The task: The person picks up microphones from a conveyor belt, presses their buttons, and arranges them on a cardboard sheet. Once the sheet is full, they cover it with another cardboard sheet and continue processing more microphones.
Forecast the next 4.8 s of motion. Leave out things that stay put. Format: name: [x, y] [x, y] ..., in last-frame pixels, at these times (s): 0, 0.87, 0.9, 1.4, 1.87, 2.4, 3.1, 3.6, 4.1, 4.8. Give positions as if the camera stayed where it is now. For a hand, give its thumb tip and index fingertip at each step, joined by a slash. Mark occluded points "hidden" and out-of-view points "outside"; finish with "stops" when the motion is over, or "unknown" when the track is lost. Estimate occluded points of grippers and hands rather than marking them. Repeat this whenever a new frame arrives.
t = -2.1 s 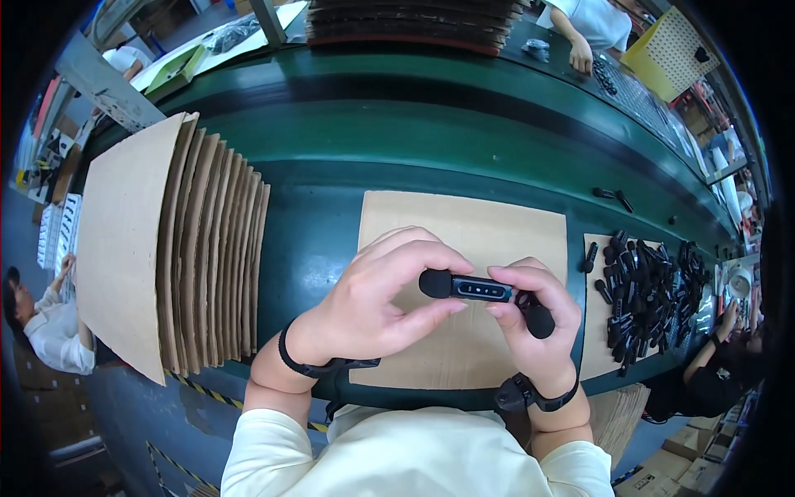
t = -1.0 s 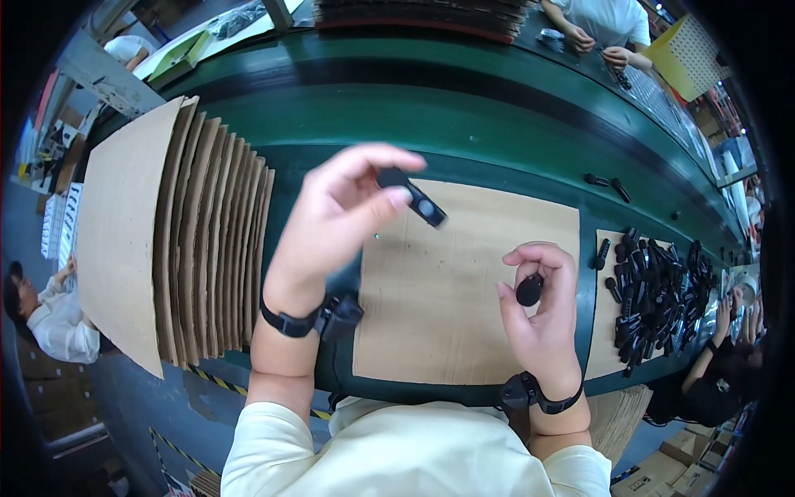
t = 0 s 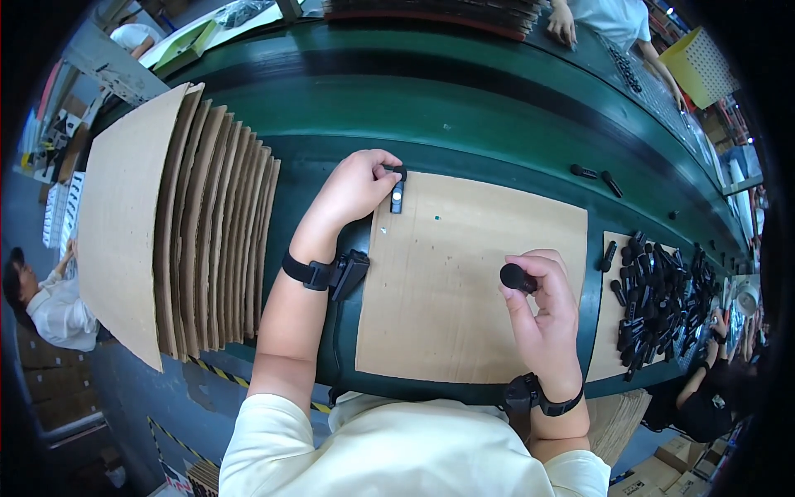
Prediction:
small black microphone: [518, 278] [500, 285] [500, 284] [502, 303] [501, 294] [494, 286] [474, 265] [432, 199] [423, 195] [418, 193]
left hand: [396, 177]/[394, 167] [470, 299]/[488, 260] [468, 300]/[486, 259] [487, 327]/[496, 282] [489, 317]/[497, 271] [476, 298]/[490, 266] [464, 261]/[468, 222] [422, 171]/[417, 154] [402, 176]/[394, 166] [401, 174]/[393, 167]
right hand: [506, 289]/[511, 266] [493, 306]/[523, 265] [494, 306]/[524, 266] [489, 324]/[518, 288] [488, 315]/[517, 279] [494, 300]/[520, 273] [493, 309]/[521, 266] [436, 188]/[436, 167] [427, 180]/[436, 172] [421, 177]/[431, 169]

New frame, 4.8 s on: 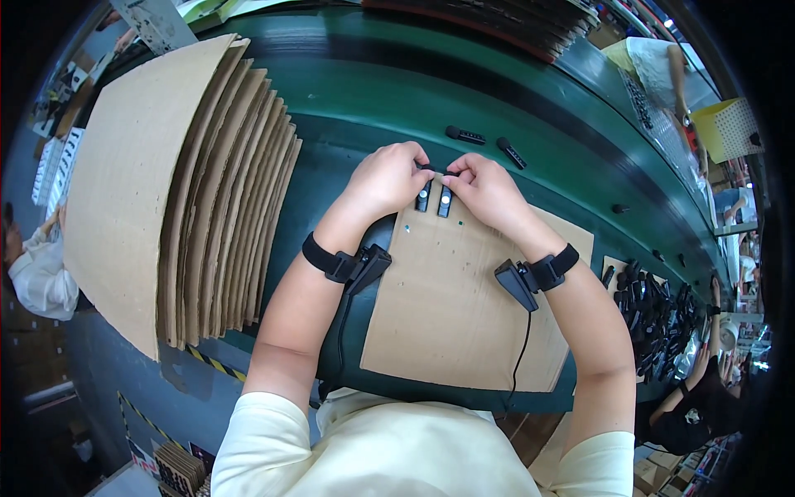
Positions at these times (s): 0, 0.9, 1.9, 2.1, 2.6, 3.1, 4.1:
small black microphone: [465, 134] [465, 134] [384, 111] [373, 88] [379, 141] [382, 218] [504, 350]
small black microphone: [511, 153] [485, 142] [576, 250] [630, 304] [649, 384] [645, 379] hidden
left hand: [427, 174]/[418, 165] [429, 170]/[416, 162] [371, 116]/[370, 109] [365, 95]/[363, 86] [354, 146]/[356, 130] [351, 220]/[353, 196] [473, 354]/[487, 331]
right hand: [446, 180]/[455, 174] [491, 149]/[501, 139] [575, 268]/[585, 257] [623, 320]/[630, 317] [642, 387]/[641, 391] [639, 385]/[641, 385] [504, 362]/[517, 324]

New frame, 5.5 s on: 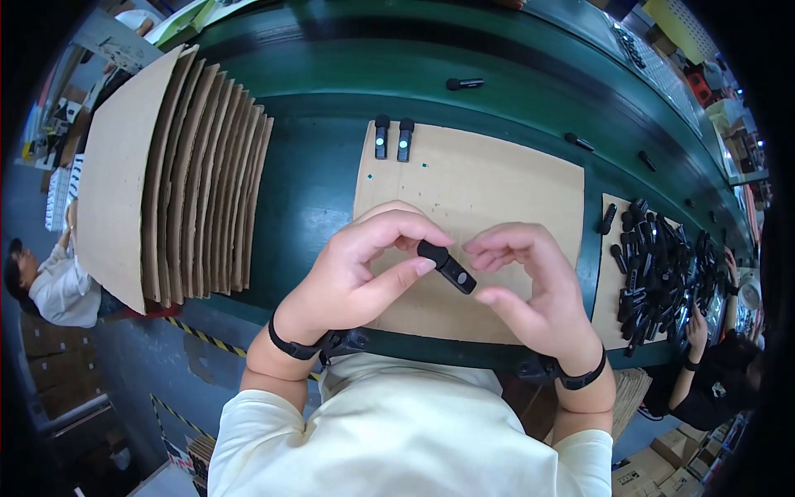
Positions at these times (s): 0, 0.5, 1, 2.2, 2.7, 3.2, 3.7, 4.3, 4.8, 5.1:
small black microphone: [447, 267] [432, 173] [431, 145] stops
small black microphone: [465, 83] [465, 83] [465, 83] [405, 47] [517, 188] [473, 215] [472, 221] [439, 143] [458, 148] [453, 150]
small black microphone: [579, 142] [579, 142] [579, 142] [561, 92] [561, 225] [545, 254] [538, 251] [525, 235] [546, 251] [548, 251]
left hand: [429, 272]/[438, 240] [382, 163]/[378, 146] [355, 96]/[355, 97] [357, 71]/[358, 65] [415, 203]/[419, 171] [455, 236]/[470, 194] [454, 237]/[472, 208] [442, 155]/[439, 128] [454, 143]/[451, 132] [447, 140]/[445, 130]
right hand: [471, 293]/[482, 246] [444, 172]/[443, 152] [436, 135]/[441, 128] [519, 87]/[513, 83] [480, 231]/[489, 186] [488, 248]/[508, 217] [482, 251]/[503, 217] [508, 246]/[521, 219] [533, 264]/[545, 241] [533, 267]/[543, 242]

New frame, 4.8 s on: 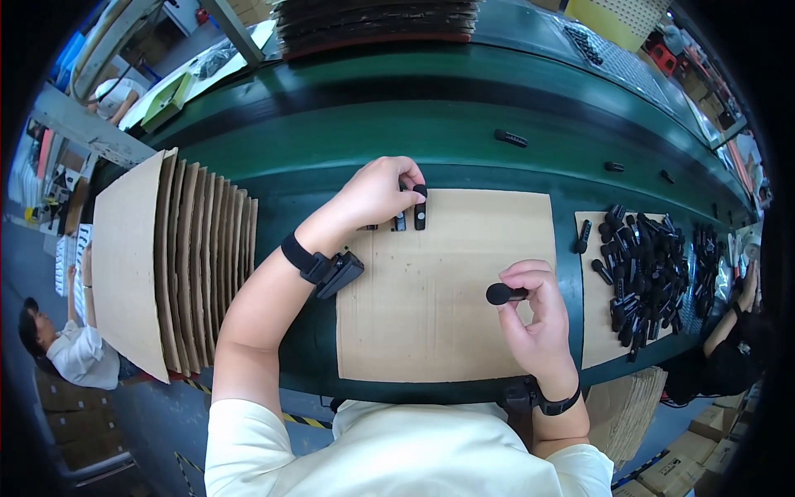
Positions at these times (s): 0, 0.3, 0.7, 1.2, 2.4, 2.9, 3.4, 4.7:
small black microphone: [507, 294] [508, 293] [500, 291] [466, 295] [436, 287] [451, 219] [446, 207] [443, 205]
small black microphone: [614, 165] [614, 165] [614, 165] [614, 165] [614, 165] [614, 165] [614, 165] [489, 136]
small black microphone: [511, 138] [511, 138] [511, 138] [511, 138] [511, 138] [511, 138] [511, 138] [335, 135]
left hand: [420, 200]/[416, 190] [415, 197]/[412, 187] [418, 197]/[415, 177] [444, 314]/[448, 279] [425, 299]/[432, 272] [358, 225]/[353, 199] [325, 193]/[321, 177] [336, 138]/[331, 130]
right hand: [504, 304]/[508, 283] [505, 306]/[508, 283] [499, 304]/[499, 282] [463, 309]/[467, 281] [450, 303]/[458, 264] [457, 210]/[461, 196] [449, 193]/[458, 185] [520, 162]/[521, 151]

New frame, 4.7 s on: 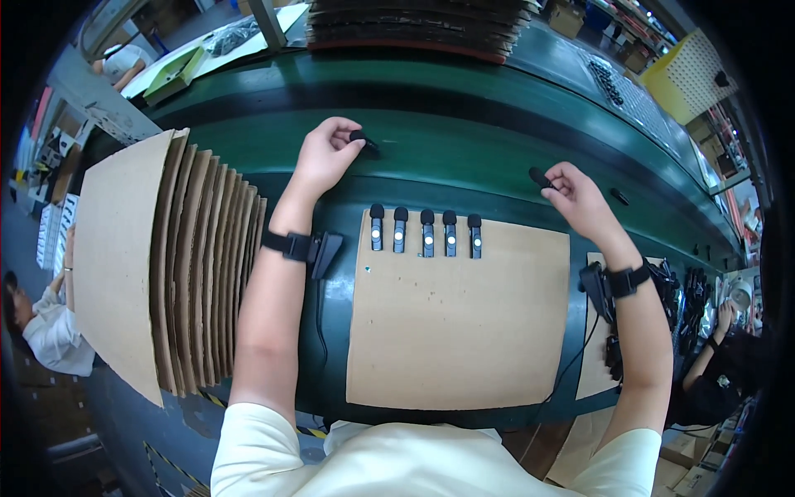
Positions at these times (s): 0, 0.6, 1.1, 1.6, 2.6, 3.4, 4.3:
small black microphone: [543, 180] [524, 341] [517, 356] [504, 347] [502, 240] stops
small black microphone: [364, 142] [389, 282] [429, 314] [432, 319] [427, 277] [472, 295] [474, 324]
left hand: [363, 144]/[357, 135] [405, 299]/[408, 276] [468, 345]/[471, 316] [469, 351]/[477, 325] [437, 301]/[445, 264] [446, 314]/[464, 276] [454, 335]/[468, 307]
right hand: [546, 199]/[548, 189] [503, 338]/[513, 312] [489, 356]/[506, 332] [486, 355]/[506, 329] [494, 227]/[508, 218] [497, 317]/[496, 291] [488, 341]/[503, 312]

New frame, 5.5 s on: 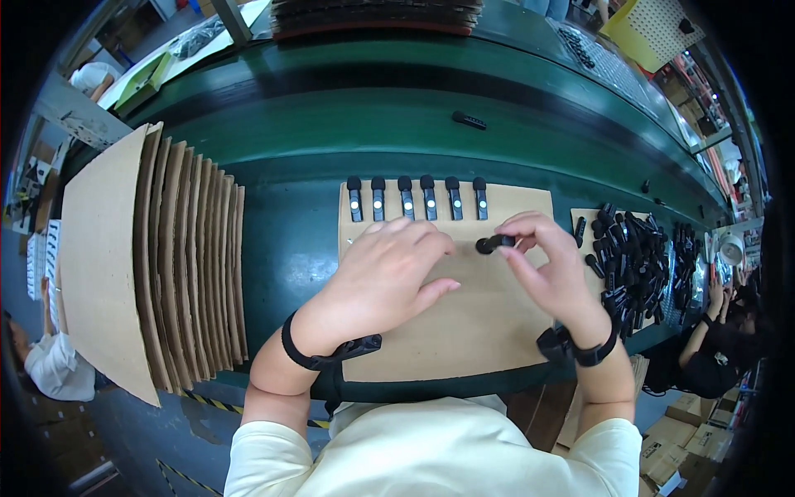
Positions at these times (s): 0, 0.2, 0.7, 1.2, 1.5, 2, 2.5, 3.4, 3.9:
small black microphone: [496, 244] [515, 202] [503, 211] [503, 198] stops
small black microphone: [470, 121] [470, 121] [470, 121] [470, 121] [470, 121] [403, 115] [441, 192] [475, 277] [472, 281]
left hand: [446, 284]/[447, 251] [447, 302]/[445, 271] [439, 308]/[434, 280] [442, 308]/[435, 280] [443, 309]/[435, 279] [443, 319]/[438, 285] [428, 291]/[428, 245] [458, 293]/[469, 262] [453, 293]/[468, 267]
right hand: [507, 255]/[508, 233] [522, 220]/[523, 205] [515, 236]/[513, 227] [514, 206]/[515, 190] [464, 130]/[463, 118] [421, 129]/[418, 127] [443, 210]/[426, 191] [486, 301]/[496, 267] [485, 304]/[495, 270]

